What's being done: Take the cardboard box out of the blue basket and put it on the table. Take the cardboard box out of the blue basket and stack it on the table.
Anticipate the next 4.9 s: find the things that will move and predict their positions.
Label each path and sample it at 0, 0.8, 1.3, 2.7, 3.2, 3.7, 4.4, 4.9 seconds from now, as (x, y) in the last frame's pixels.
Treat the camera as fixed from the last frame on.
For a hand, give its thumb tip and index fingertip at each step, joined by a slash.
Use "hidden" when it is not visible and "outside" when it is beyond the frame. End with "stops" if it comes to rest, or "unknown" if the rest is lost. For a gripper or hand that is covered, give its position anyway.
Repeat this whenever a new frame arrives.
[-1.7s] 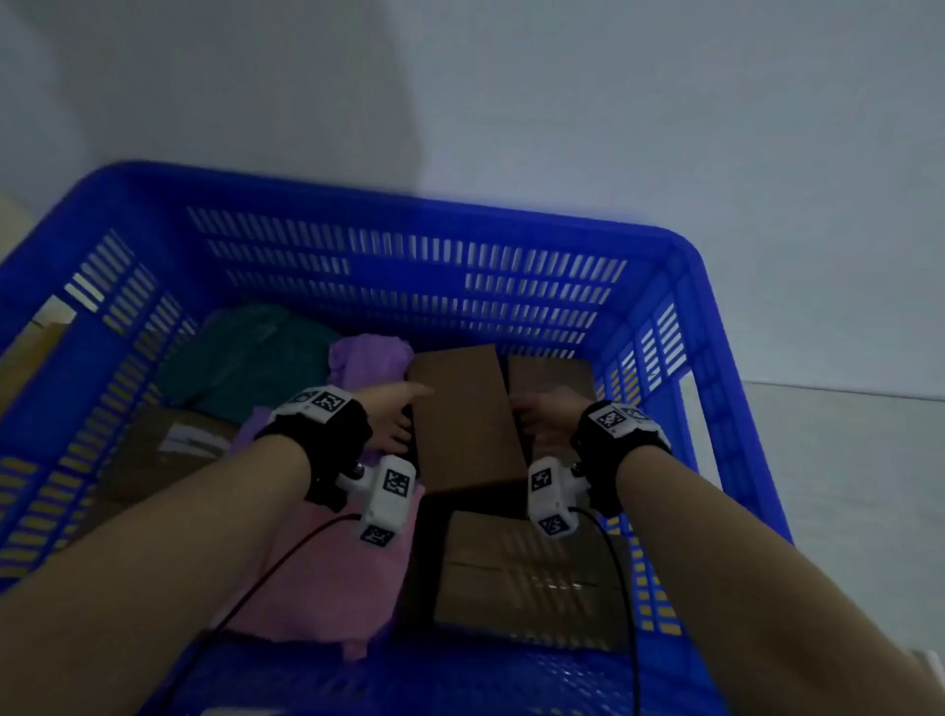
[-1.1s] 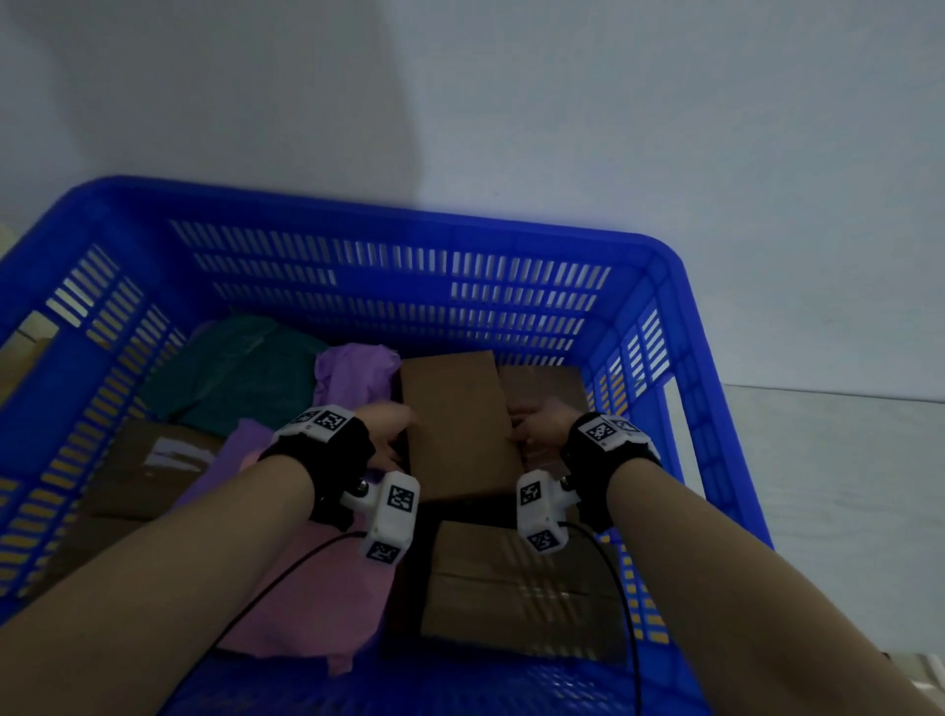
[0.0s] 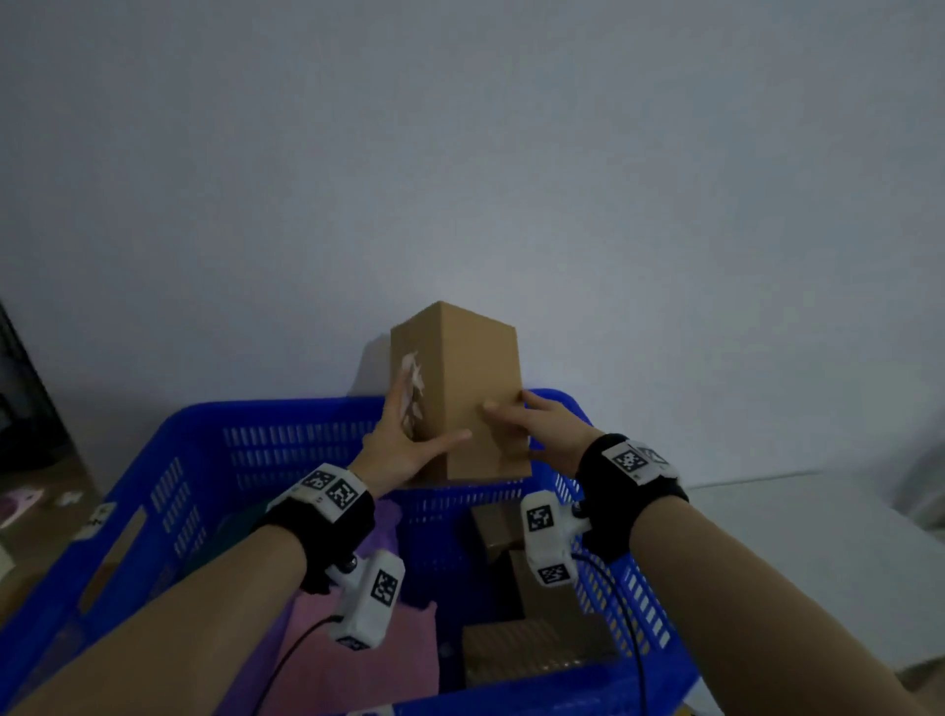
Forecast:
cardboard box with torn white label: (458, 393) (438, 396) (446, 380) (772, 499) (728, 554) (723, 561) (724, 575) (724, 575)
left hand: (473, 430)/(407, 362) (387, 408)/(383, 374) (411, 391)/(403, 367) (743, 499)/(735, 483) (714, 568)/(690, 540) (712, 568)/(678, 543) (616, 399)/(605, 394) (467, 471)/(464, 470)
right hand: (487, 407)/(494, 399) (476, 412)/(480, 380) (481, 367)/(495, 367) (829, 517)/(794, 481) (783, 571)/(745, 537) (768, 571)/(748, 546) (663, 394)/(652, 393) (526, 472)/(530, 472)

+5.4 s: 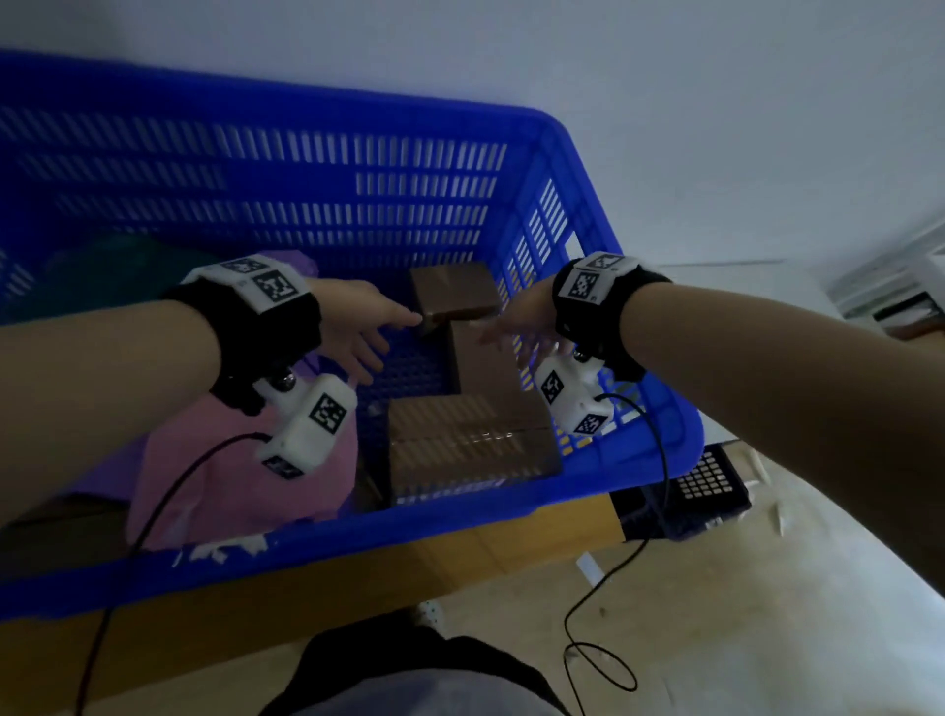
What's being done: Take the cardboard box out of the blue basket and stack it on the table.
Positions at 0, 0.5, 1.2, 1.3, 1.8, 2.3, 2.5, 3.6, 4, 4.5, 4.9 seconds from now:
cardboard box with white and yellow label: (471, 444) (471, 444) (446, 377) (444, 361) (386, 150) outside outside outside outside (818, 185) (736, 277)
left hand: (420, 325)/(395, 325) (428, 384)/(395, 401) (393, 334)/(380, 340) (379, 310)/(372, 320) (304, 64)/(295, 60) outside outside outside (778, 48)/outside (786, 210)/(758, 163) (723, 291)/(691, 257)
right hand: (477, 339)/(501, 351) (496, 373)/(521, 392) (501, 330)/(534, 334) (503, 307)/(531, 311) (464, 130)/(492, 154) (420, 113)/outside (430, 89)/outside (706, 32)/outside (898, 131)/outside (866, 232)/(854, 174) (791, 300)/(764, 261)

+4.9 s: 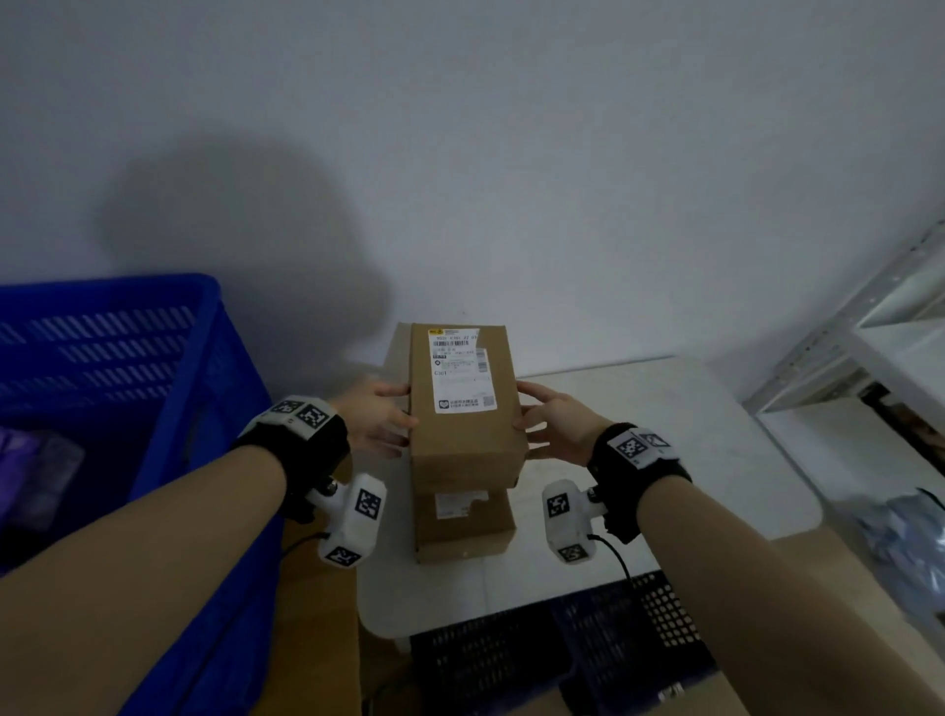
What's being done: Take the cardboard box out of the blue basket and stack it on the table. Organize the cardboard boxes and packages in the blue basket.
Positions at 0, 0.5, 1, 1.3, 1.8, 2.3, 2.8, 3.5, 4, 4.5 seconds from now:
cardboard box with white and yellow label: (464, 406) (458, 448) (456, 441) stops
small cardboard box: (181, 442) (181, 442) (181, 442) (181, 442) (181, 442) (181, 442) (184, 432) (129, 441) (73, 422) (23, 443)
left hand: (415, 430)/(409, 390) (413, 474)/(407, 436) (358, 359)/(365, 350) (205, 277)/(225, 263) outside (19, 424)/(45, 421) (134, 454)/(141, 438) (91, 451)/(125, 425) (17, 437)/(62, 405) (10, 442)/(37, 382)
right hand: (519, 429)/(502, 384) (511, 468)/(500, 419) (441, 351)/(457, 327) (288, 273)/(321, 255) outside/(42, 297) (100, 411)/(142, 412) (183, 452)/(233, 422) (173, 429)/(189, 429) (95, 469)/(168, 398) (65, 453)/(135, 423)

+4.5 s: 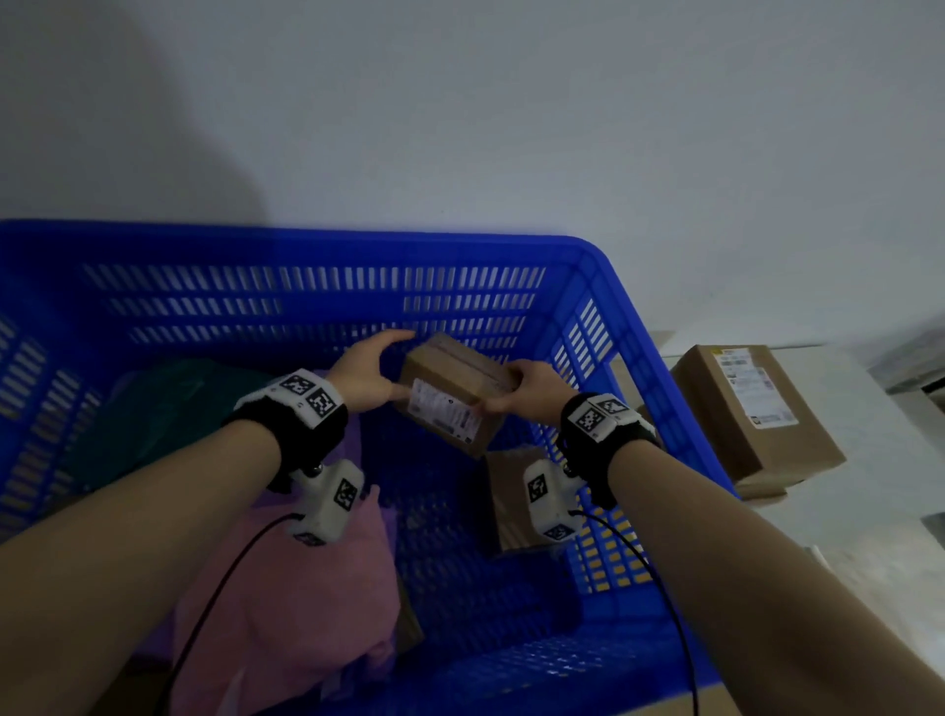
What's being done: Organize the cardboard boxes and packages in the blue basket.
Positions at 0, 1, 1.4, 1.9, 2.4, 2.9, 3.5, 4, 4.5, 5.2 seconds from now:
small cardboard box: (455, 393) (480, 378) (495, 383) (500, 406) stops
small cardboard box: (517, 500) (517, 500) (517, 500) (517, 500) (514, 495) (478, 467) (440, 385) (434, 376) (442, 409) (434, 393)
left hand: (419, 389)/(410, 331) (468, 409)/(449, 403) (477, 426)/(482, 421) (484, 426)/(459, 431) (497, 475)/(473, 488) (445, 403)/(431, 443) (404, 333)/(414, 357) (414, 387)/(399, 367) (415, 421)/(421, 346) (431, 411)/(402, 400)
right hand: (474, 404)/(494, 377) (495, 410)/(503, 391) (514, 412)/(517, 404) (518, 414)/(526, 429) (509, 454)/(535, 480) (515, 397)/(521, 444) (490, 402)/(474, 358) (461, 370)/(460, 365) (475, 422)/(459, 366) (464, 409)/(462, 405)

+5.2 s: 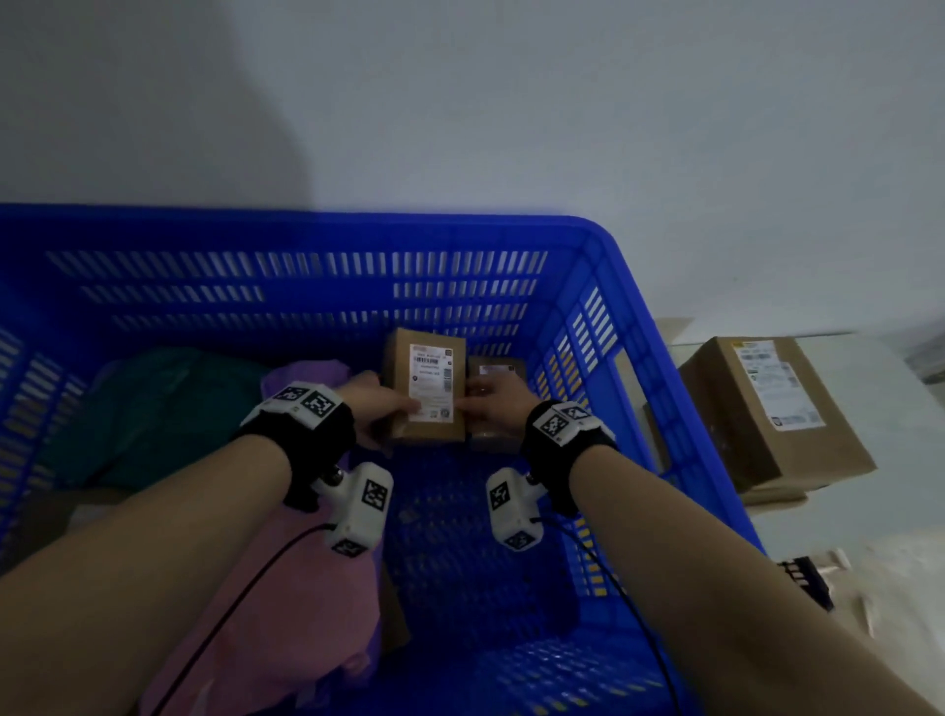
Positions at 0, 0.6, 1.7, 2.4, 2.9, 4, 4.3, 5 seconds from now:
small cardboard box: (427, 387) (451, 396) (450, 431) stops
small purple package: (306, 379) (306, 379) (306, 379) (299, 409) (271, 355) (323, 369) (411, 384) (481, 364)
left hand: (421, 407)/(394, 393) (438, 417)/(430, 417) (269, 386)/(269, 378) (270, 397)/(284, 393) (237, 306)/(259, 329) (304, 372)/(299, 360) (368, 397)/(353, 385) (433, 385)/(443, 377)
right hand: (458, 404)/(457, 399) (466, 411)/(479, 399) (343, 407)/(372, 379) (302, 421)/(336, 401) (290, 364)/(310, 345) (362, 417)/(385, 302) (463, 373)/(501, 351) (491, 378)/(518, 346)

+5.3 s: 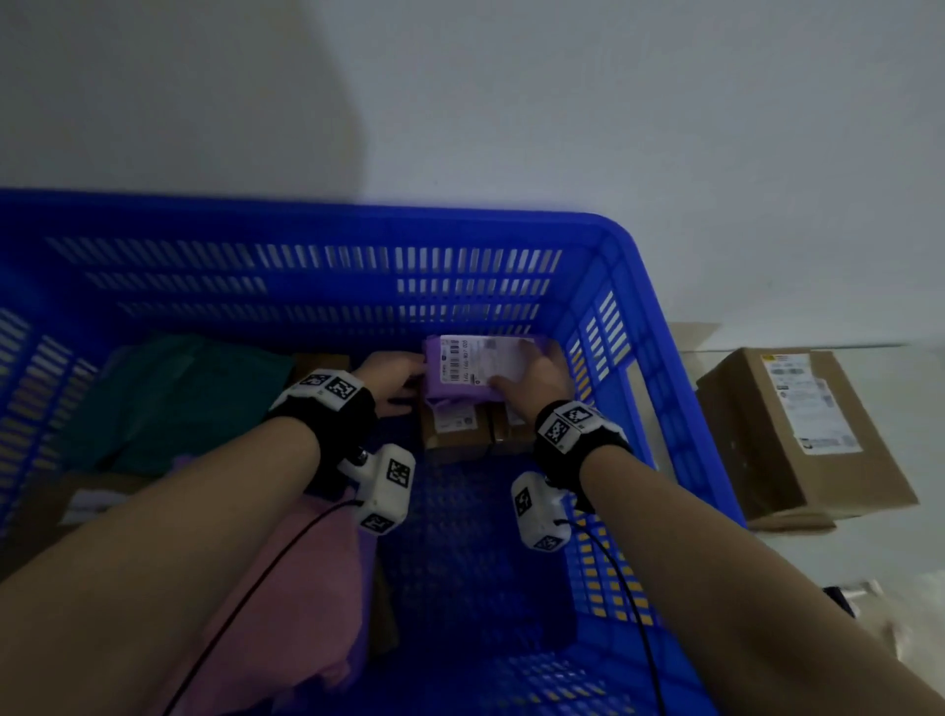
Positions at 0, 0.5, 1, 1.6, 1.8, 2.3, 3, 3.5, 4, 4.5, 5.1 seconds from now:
pink package: (281, 605) (281, 605) (261, 588) (275, 479) (306, 379) (383, 347) (405, 385) (475, 513) (485, 527) (488, 518) (467, 543)
left hand: (432, 368)/(436, 363) (244, 404)/(254, 402) (144, 549)/(130, 573) (169, 438)/(184, 452) (213, 330)/(226, 347) (305, 317)/(311, 308) (336, 364)/(342, 335) (412, 476)/(412, 472) (449, 516)/(452, 522) (460, 508)/(458, 491) (271, 402)/(286, 387)
right hand: (491, 377)/(521, 343) (392, 397)/(412, 374) (348, 557)/(356, 545) (365, 470)/(353, 461) (402, 395)/(398, 362) (484, 344)/(466, 326) (485, 411)/(496, 377) (525, 502)/(546, 473) (500, 517)/(548, 466) (515, 522)/(520, 474) (366, 447)/(385, 449)

